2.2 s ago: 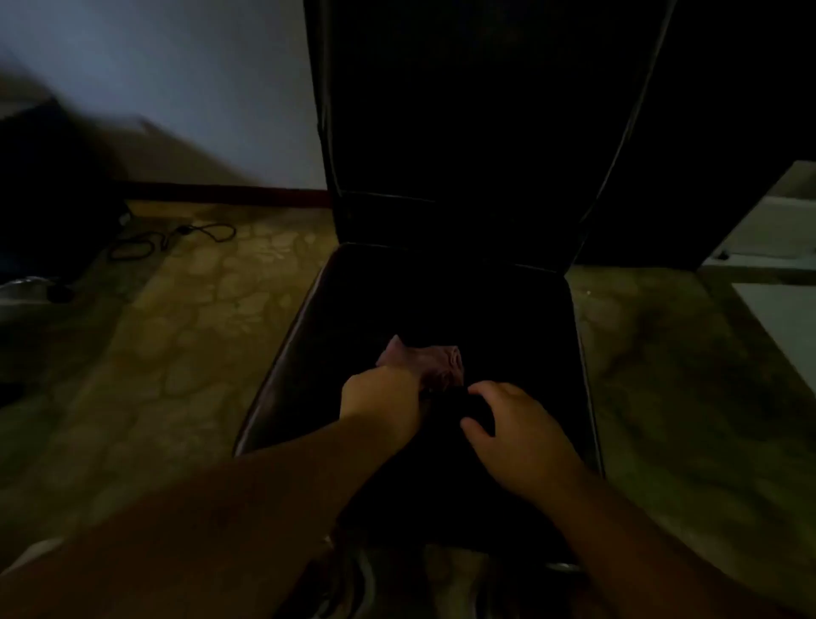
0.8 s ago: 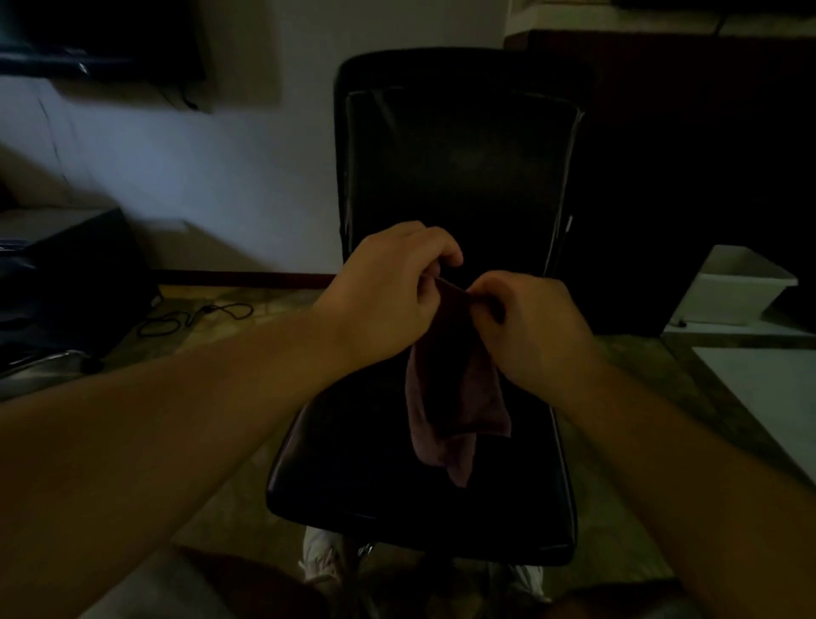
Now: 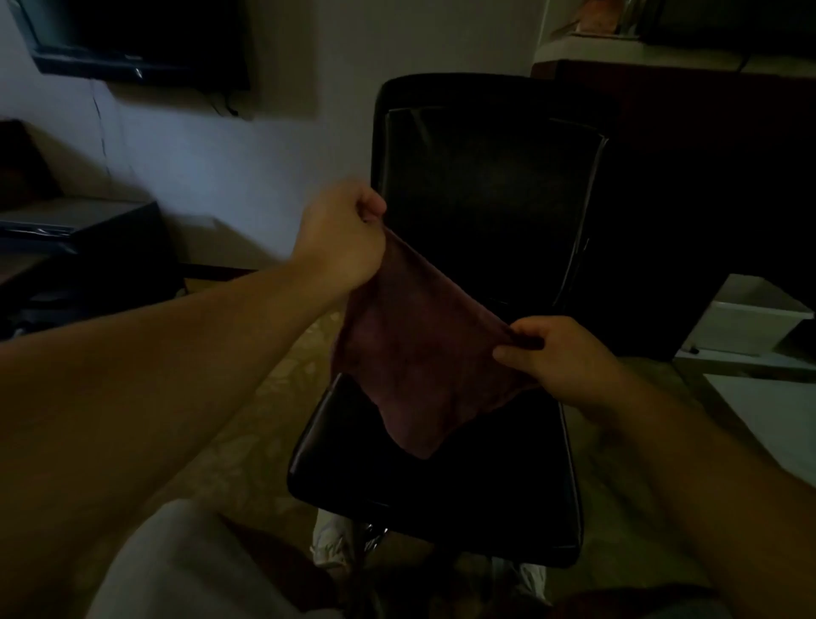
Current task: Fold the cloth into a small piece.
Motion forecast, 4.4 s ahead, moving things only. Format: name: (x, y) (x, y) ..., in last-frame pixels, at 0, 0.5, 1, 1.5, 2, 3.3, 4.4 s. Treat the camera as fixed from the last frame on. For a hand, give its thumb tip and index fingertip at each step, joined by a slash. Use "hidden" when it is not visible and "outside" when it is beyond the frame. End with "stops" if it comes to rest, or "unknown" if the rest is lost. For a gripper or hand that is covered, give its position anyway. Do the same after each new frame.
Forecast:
small maroon cloth: (423, 342) (431, 349) (440, 353) (447, 367) (472, 374) (450, 365) (462, 386)
left hand: (359, 219)/(380, 207) (345, 247)/(376, 260) (392, 239)/(425, 241) (452, 279)/(462, 275) (456, 302)/(463, 296) (423, 296)/(438, 289) (433, 337)/(451, 329)
right hand: (489, 348)/(491, 351) (519, 337)/(514, 328) (542, 313)/(505, 307) (481, 308)/(465, 290) (471, 307)/(485, 269) (491, 337)/(495, 321) (488, 338)/(482, 330)

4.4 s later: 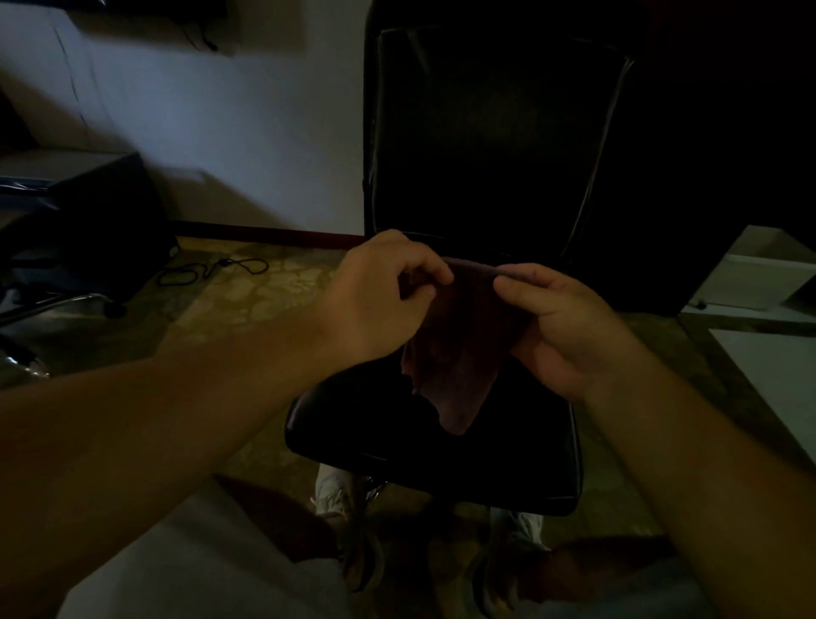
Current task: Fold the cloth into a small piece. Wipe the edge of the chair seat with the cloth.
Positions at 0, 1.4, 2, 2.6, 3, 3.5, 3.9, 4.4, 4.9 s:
small maroon cloth: (462, 338) (440, 371) (450, 335) (445, 341) (437, 351) (436, 363) (478, 381) (556, 405) (589, 409)
left hand: (430, 285)/(450, 276) (424, 330)/(443, 321) (416, 326)/(427, 291) (424, 310)/(433, 297) (422, 320)/(448, 310) (438, 322)/(437, 288) (467, 342)/(461, 336) (509, 421)/(511, 394) (509, 454)/(525, 420)
right hand: (491, 286)/(486, 276) (483, 344)/(477, 324) (481, 331)/(480, 297) (487, 304)/(479, 299) (485, 308)/(503, 298) (451, 340)/(451, 313) (483, 343)/(475, 332) (556, 377)/(553, 369) (585, 381)/(585, 379)

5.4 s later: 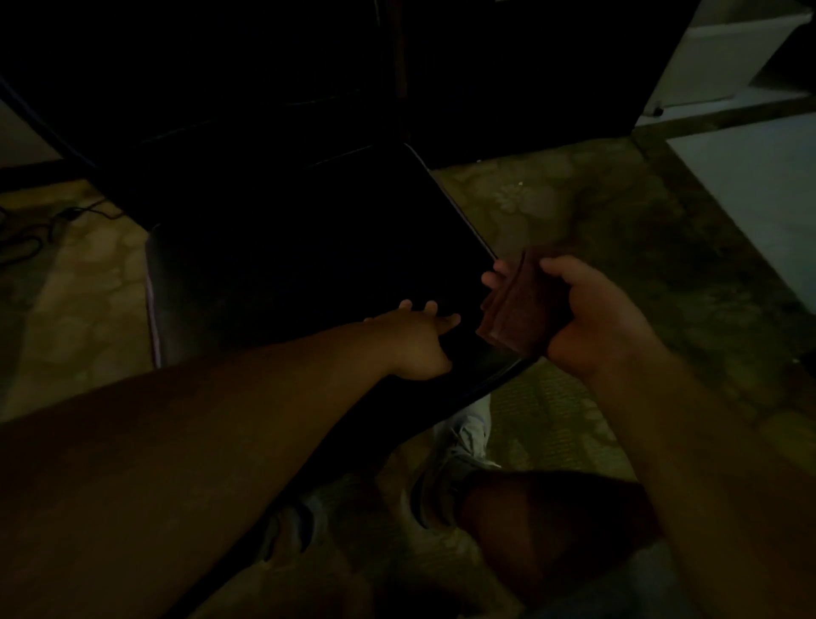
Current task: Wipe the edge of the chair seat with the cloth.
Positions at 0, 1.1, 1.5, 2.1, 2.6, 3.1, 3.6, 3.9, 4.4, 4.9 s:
small maroon cloth: (523, 304) (575, 315) (582, 333) (565, 345) (560, 345) (563, 345) (556, 333) (556, 333) (558, 344) (559, 349)
left hand: (451, 364)/(457, 307) (466, 332)/(466, 291) (465, 333)/(495, 280) (445, 345)/(493, 279) stops
right hand: (532, 267)/(509, 260) (573, 278)/(572, 282) (561, 299)/(577, 298) (547, 312)/(551, 315) (539, 307)/(542, 310) (548, 308)/(549, 317) (549, 297)/(545, 302) (550, 297)/(548, 303) (536, 307)/(539, 313) (535, 311)/(538, 313)

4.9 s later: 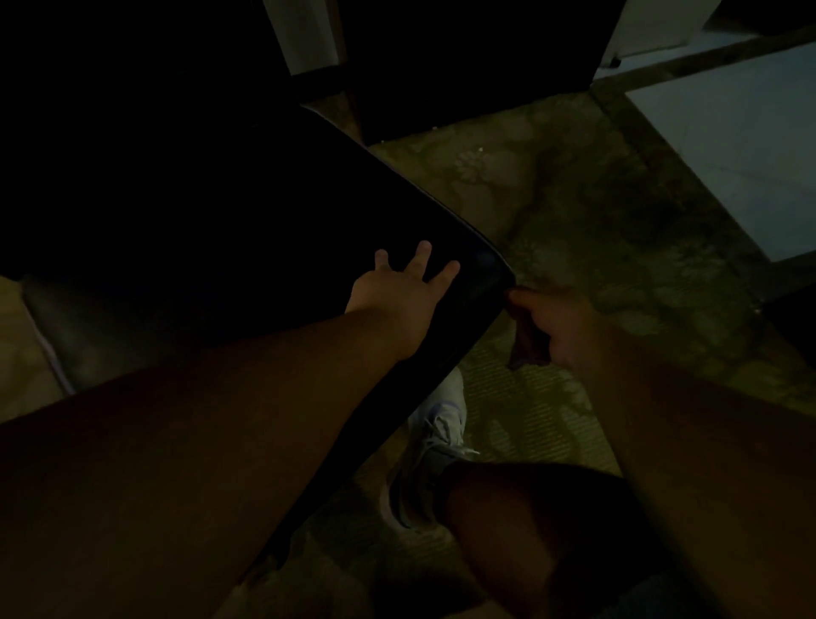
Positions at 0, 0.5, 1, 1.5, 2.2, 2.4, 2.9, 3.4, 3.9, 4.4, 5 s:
small maroon cloth: (527, 332) (525, 333) (526, 336) (525, 336) (516, 332) (520, 334) (520, 332) (520, 338) (518, 340) (516, 344) (511, 348)
left hand: (401, 338)/(450, 257) (384, 358)/(393, 262) (383, 361)/(391, 265) (386, 358)/(394, 266) (384, 353)/(392, 259) stops
right hand: (498, 292)/(502, 294) (510, 297)/(505, 307) (499, 299)/(501, 311) (493, 302)/(495, 308) (488, 301)/(493, 314) (491, 302)/(495, 313) (491, 304)/(494, 311) (492, 304)/(492, 313) (485, 308)/(490, 312) (486, 308)/(489, 320) (474, 316)/(482, 326)

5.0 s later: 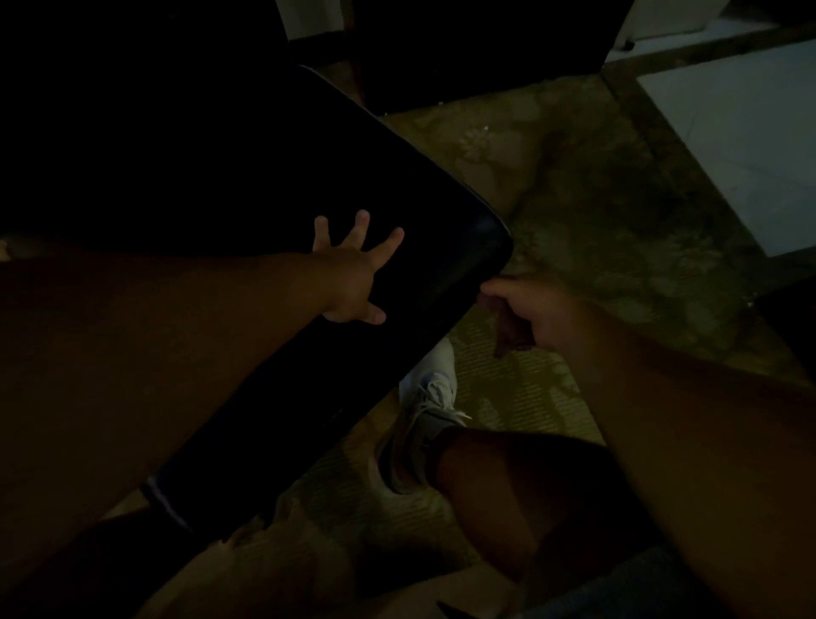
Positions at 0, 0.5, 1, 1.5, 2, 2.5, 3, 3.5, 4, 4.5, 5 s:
small maroon cloth: (507, 322) (509, 323) (483, 347) (435, 384) (348, 426) (279, 450) (266, 452) (269, 454) (267, 465) (260, 467) (273, 450)
black leather swivel chair: (219, 202) (224, 204) (226, 219) (221, 223) (201, 239) (179, 242) (179, 242) (182, 246) (191, 242) (190, 241) (185, 262)
left hand: (383, 317)/(392, 226) (378, 323)/(394, 230) (367, 334)/(378, 252) (290, 369)/(315, 314) (147, 430)/(150, 392) (197, 534)/(190, 501) (75, 469)/(128, 442) (68, 472)/(148, 439) (90, 473)/(156, 442) (96, 473)/(165, 443) (98, 478)/(171, 449)
right hand: (472, 288)/(480, 299) (479, 290)/(482, 302) (466, 327)/(463, 323) (408, 352)/(424, 342) (342, 437)/(343, 426) (266, 458)/(281, 436) (263, 461)/(272, 446) (265, 466)/(269, 442) (260, 462)/(274, 454) (253, 464)/(262, 448) (269, 455)/(281, 438)

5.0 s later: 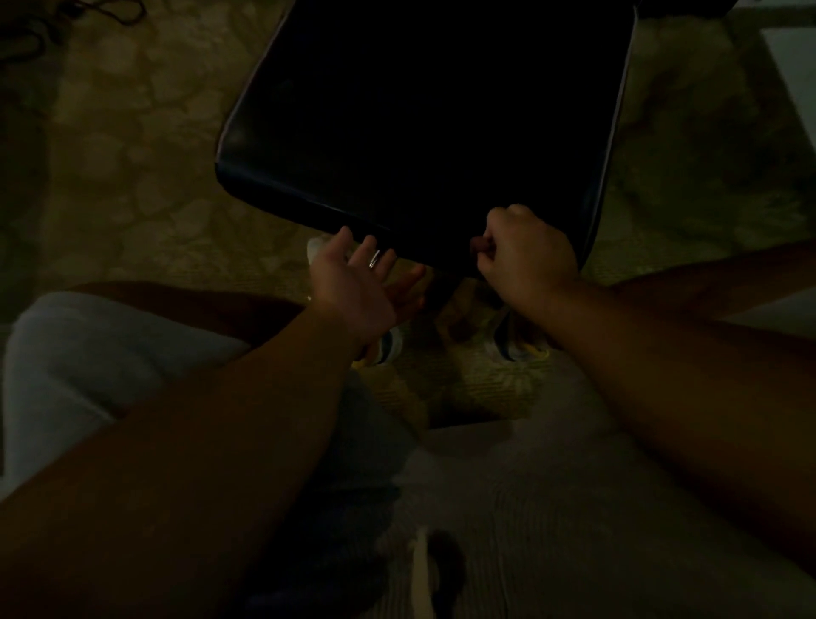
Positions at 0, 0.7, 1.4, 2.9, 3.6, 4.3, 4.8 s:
small maroon cloth: (482, 244) (494, 249) (483, 256) (486, 251) (492, 226) (489, 245) (478, 235)
left hand: (353, 231)/(380, 239) (341, 232)/(359, 235) (365, 234)/(381, 232) (352, 242)/(358, 241) stops
right hand: (479, 247)/(490, 235) (489, 255)/(502, 242) (480, 257)/(492, 246) (482, 249)/(494, 239) (486, 226)/(502, 220) (482, 243)/(497, 236) (475, 232)/(488, 223)

